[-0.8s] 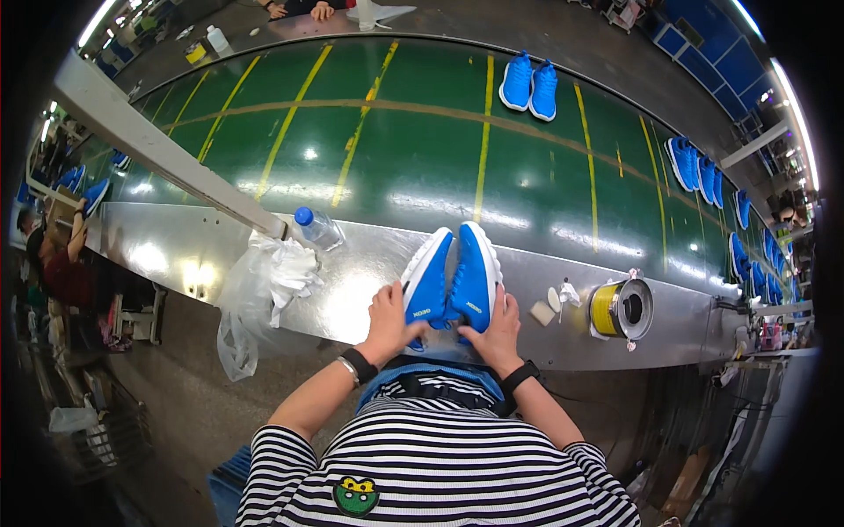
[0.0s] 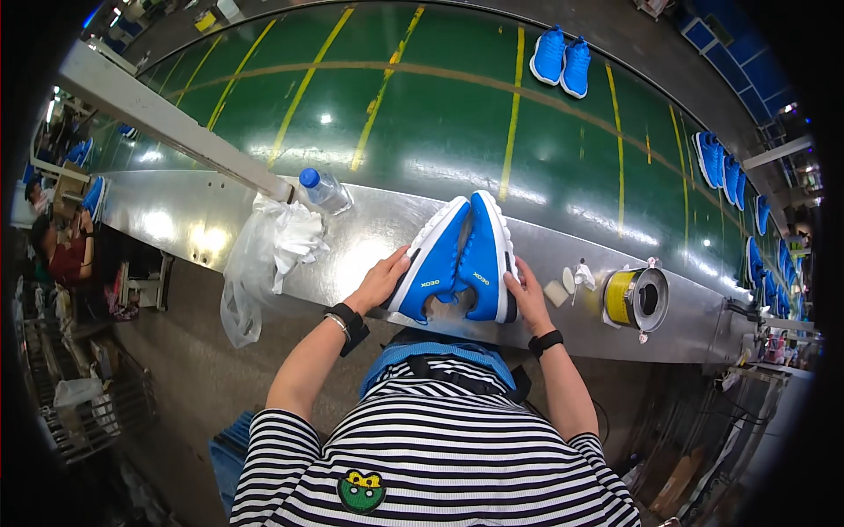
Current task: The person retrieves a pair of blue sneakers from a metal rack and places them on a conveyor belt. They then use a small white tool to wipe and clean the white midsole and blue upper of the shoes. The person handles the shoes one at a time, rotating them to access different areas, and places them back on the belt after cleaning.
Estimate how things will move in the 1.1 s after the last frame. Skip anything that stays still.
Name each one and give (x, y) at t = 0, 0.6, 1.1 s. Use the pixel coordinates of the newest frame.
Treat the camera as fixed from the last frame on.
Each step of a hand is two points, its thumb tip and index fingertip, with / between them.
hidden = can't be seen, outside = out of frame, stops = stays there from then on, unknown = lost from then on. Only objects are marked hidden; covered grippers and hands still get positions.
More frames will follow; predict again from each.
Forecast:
blue sneaker with white sole: (431, 262) (418, 250) (437, 230)
blue sneaker with white sole: (487, 258) (505, 256) (508, 238)
left hand: (406, 259)/(407, 248) (388, 244)/(412, 255) (411, 229)/(444, 234)
right hand: (506, 275)/(512, 259) (535, 267)/(514, 264) (537, 247)/(502, 239)

